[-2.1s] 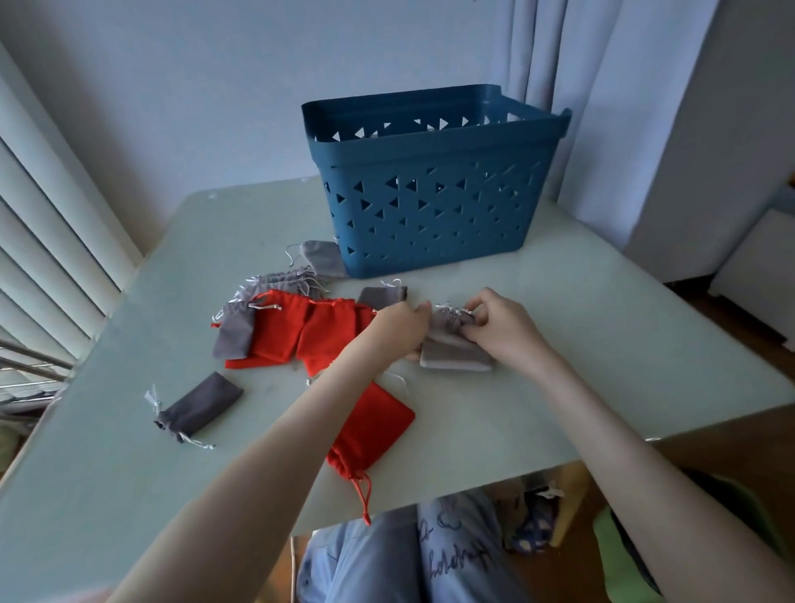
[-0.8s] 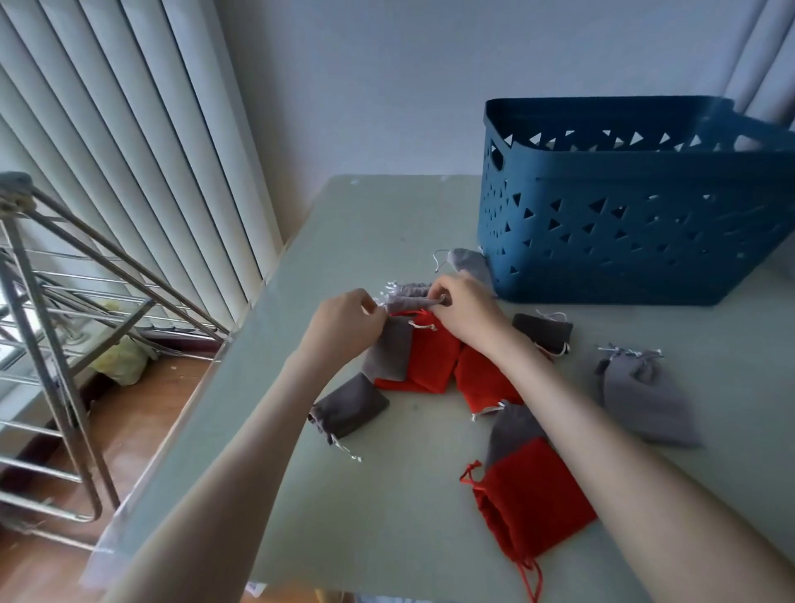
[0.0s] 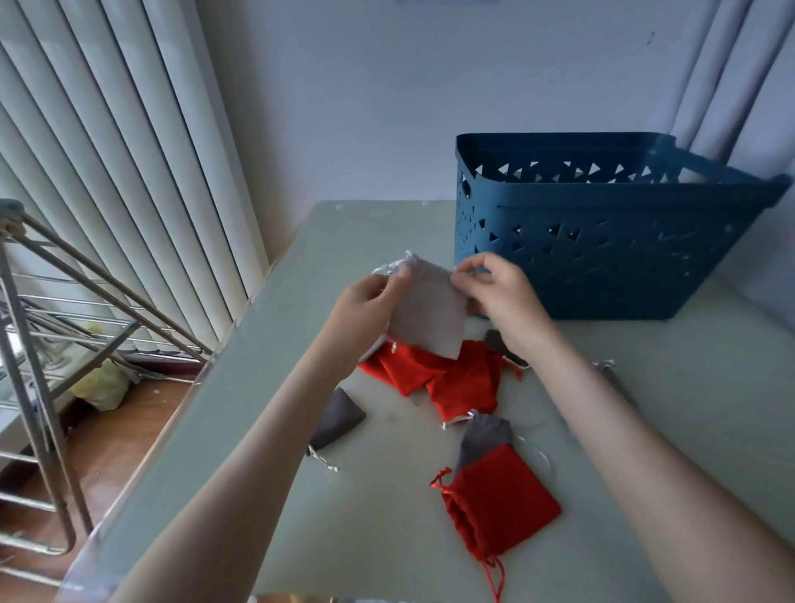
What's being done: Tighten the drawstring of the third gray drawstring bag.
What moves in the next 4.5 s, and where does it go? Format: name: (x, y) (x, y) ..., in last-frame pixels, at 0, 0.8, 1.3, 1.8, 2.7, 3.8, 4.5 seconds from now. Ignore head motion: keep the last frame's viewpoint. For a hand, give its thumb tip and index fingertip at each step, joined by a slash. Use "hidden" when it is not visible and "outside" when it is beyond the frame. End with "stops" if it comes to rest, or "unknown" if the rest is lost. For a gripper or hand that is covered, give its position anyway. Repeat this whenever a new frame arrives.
light gray drawstring bag: (426, 308) (440, 357) (437, 369) (430, 374) (451, 420) (476, 394) (477, 395)
left hand: (410, 263)/(408, 297) (417, 300)/(439, 311) (420, 309)/(436, 323) (382, 308)/(388, 321) (467, 297)/(483, 328) (442, 304)/(447, 334) (440, 332)/(432, 332)
right hand: (452, 277)/(456, 275) (464, 322)/(460, 320) (472, 331)/(462, 327) (490, 314)/(483, 321) (471, 291)/(470, 290) (443, 332)/(444, 316) (449, 344)/(442, 327)

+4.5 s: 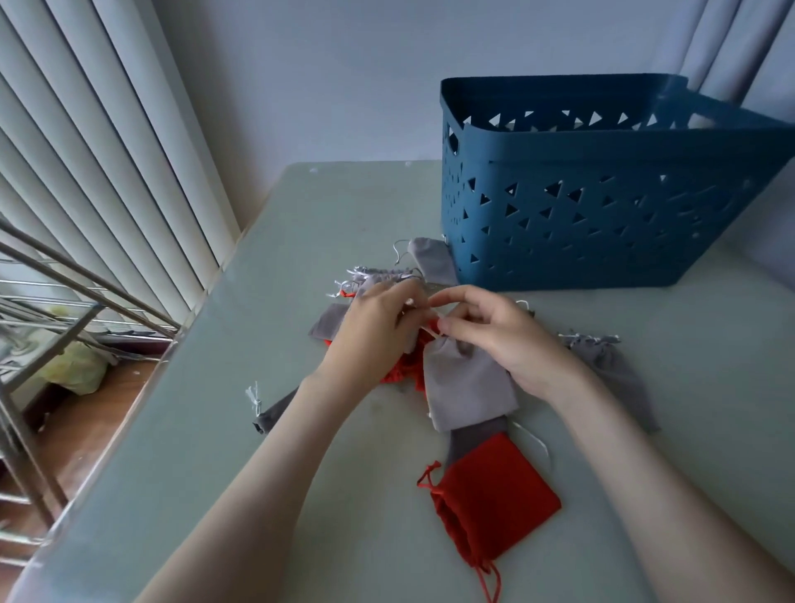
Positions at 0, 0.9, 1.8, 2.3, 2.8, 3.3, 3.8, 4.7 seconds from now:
light gray drawstring bag: (467, 380) (436, 326) (419, 366) (439, 376) (463, 384) (434, 359) (439, 390) (439, 390)
left hand: (425, 309)/(416, 309) (358, 264)/(377, 298) (412, 275)/(422, 283) (430, 295)/(433, 312) (457, 322)/(446, 334) (430, 294)/(440, 304) (436, 318)/(442, 336) (429, 315)/(439, 332)
right hand: (435, 323)/(426, 304) (498, 272)/(504, 254) (433, 305)/(431, 305) (436, 300)/(434, 283) (429, 299)/(437, 298) (432, 308)/(424, 308) (442, 305)/(451, 329) (428, 319)/(430, 295)

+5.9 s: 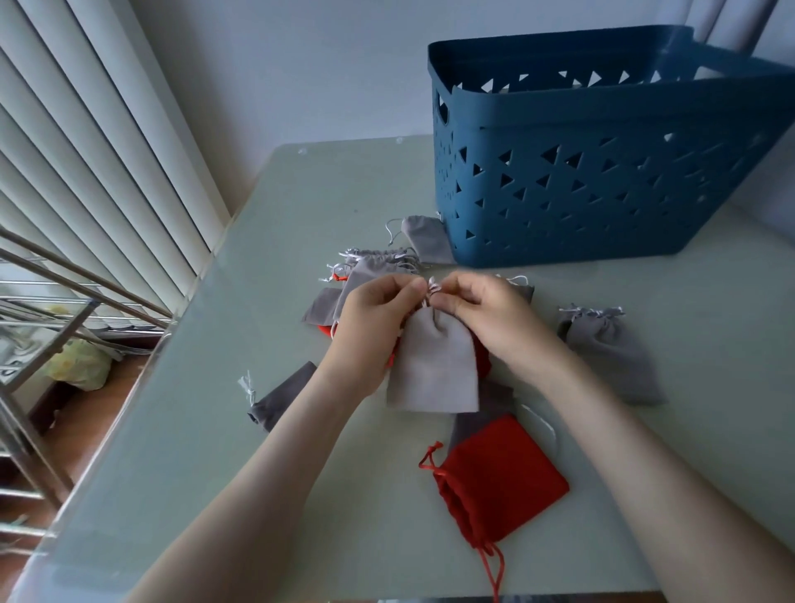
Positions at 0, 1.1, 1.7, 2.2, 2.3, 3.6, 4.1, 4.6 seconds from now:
light gray drawstring bag: (435, 362) (420, 375) (421, 361) (434, 354) (433, 352) (441, 328) (484, 343) (618, 366)
left hand: (423, 283)/(432, 298) (418, 302)/(424, 308) (412, 297)/(411, 295) (422, 281)/(428, 285) (423, 281)/(430, 283) (390, 267)/(391, 275) (498, 296)/(451, 254) (503, 387)/(498, 285)
right hand: (424, 300)/(428, 300) (418, 316)/(422, 318) (425, 299)/(426, 309) (438, 270)/(430, 291) (434, 277)/(427, 292) (447, 262)/(453, 279) (483, 289)/(491, 266) (627, 319)/(626, 307)

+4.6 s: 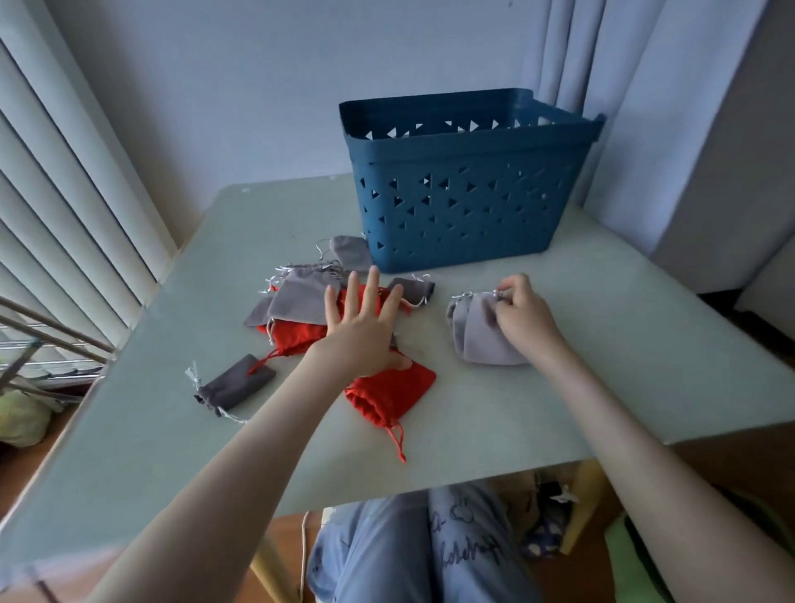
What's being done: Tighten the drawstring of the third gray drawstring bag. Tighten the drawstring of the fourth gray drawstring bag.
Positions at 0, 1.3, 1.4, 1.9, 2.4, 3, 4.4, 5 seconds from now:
light gray drawstring bag: (491, 332) (509, 311) stops
light gray drawstring bag: (304, 297) (320, 306) (319, 299) (356, 323) (363, 337) (363, 332) (367, 337) (358, 335)
left hand: (409, 358)/(399, 279) (291, 290)/(282, 293) (287, 277)/(280, 283) (319, 273)/(336, 282) (320, 281)/(348, 287) (300, 267)/(337, 281) (341, 276)/(357, 297) (321, 262)/(329, 278)
right hand: (495, 297)/(497, 289) (315, 274)/(331, 267) (312, 276)/(329, 262) (355, 274)/(338, 280) (363, 274)/(369, 243) (375, 269)/(372, 273) (343, 290)/(335, 271) (331, 294)/(326, 287)

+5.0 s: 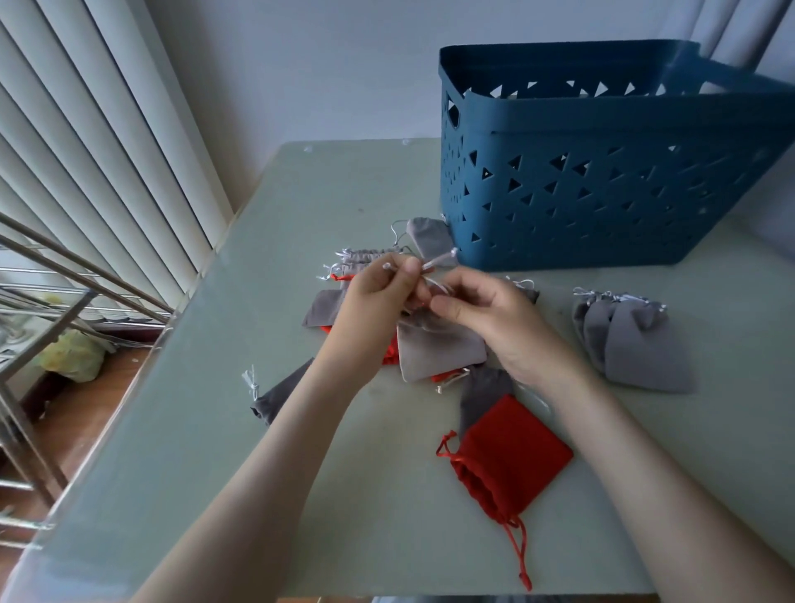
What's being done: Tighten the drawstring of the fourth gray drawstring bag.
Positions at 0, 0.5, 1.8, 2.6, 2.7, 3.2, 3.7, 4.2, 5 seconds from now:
light gray drawstring bag: (439, 347) (469, 355) (429, 307) (446, 351) (446, 349) (456, 354) (447, 346) (457, 361) (442, 357)
left hand: (413, 259)/(423, 283) (419, 280)/(417, 277) (396, 259)/(408, 283) (427, 267)/(420, 292) (427, 273)/(421, 298) (455, 291)/(459, 306) (430, 280)/(434, 306) (437, 290)/(455, 306) (423, 292)/(436, 307)
right hand: (426, 305)/(420, 295) (456, 290)/(459, 303) (459, 262)/(454, 235) (432, 287)/(428, 296) (430, 286)/(431, 288) (441, 281)/(441, 281) (433, 285)/(418, 273) (440, 305)/(457, 328) (439, 303)/(437, 285)

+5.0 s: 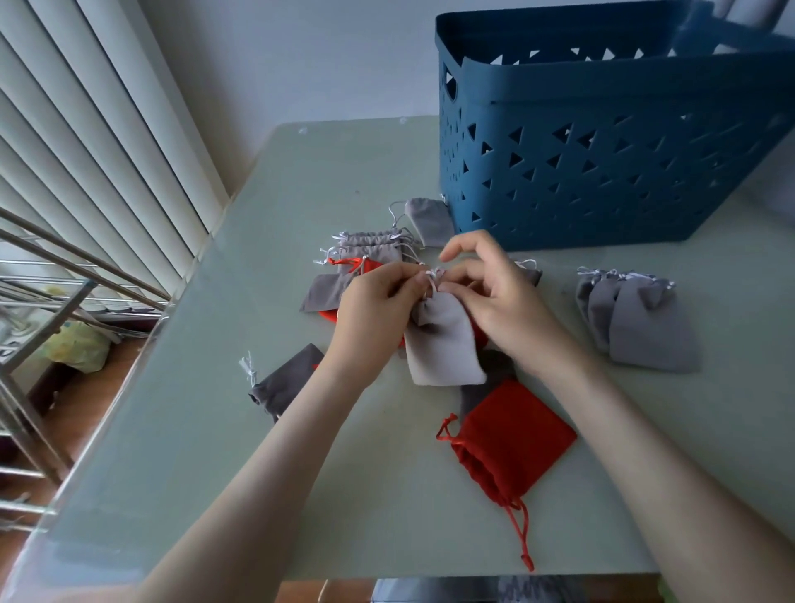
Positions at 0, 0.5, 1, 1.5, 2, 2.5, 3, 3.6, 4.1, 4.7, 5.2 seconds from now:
light gray drawstring bag: (442, 339) (443, 352) (448, 346) (429, 353) (444, 335) (428, 344) (448, 334) (446, 351) (441, 351) (431, 363) (440, 345)
left hand: (421, 273)/(435, 288) (442, 276)/(436, 292) (433, 278)/(435, 296) (440, 273)/(441, 285) (432, 265)/(446, 269) (433, 268)/(427, 282) (433, 261)/(443, 268) (450, 278)/(455, 281) (449, 277)/(445, 284) (436, 303)/(431, 306) (419, 286)/(417, 282)
right hand: (438, 285)/(436, 266) (438, 282)/(435, 278) (436, 277)/(447, 269) (431, 305)/(424, 297) (434, 278)/(444, 277) (428, 287)/(426, 282) (436, 277)/(421, 275) (454, 281)/(430, 292) (450, 287)/(437, 295) (433, 305)/(437, 306) (439, 286)/(421, 276)

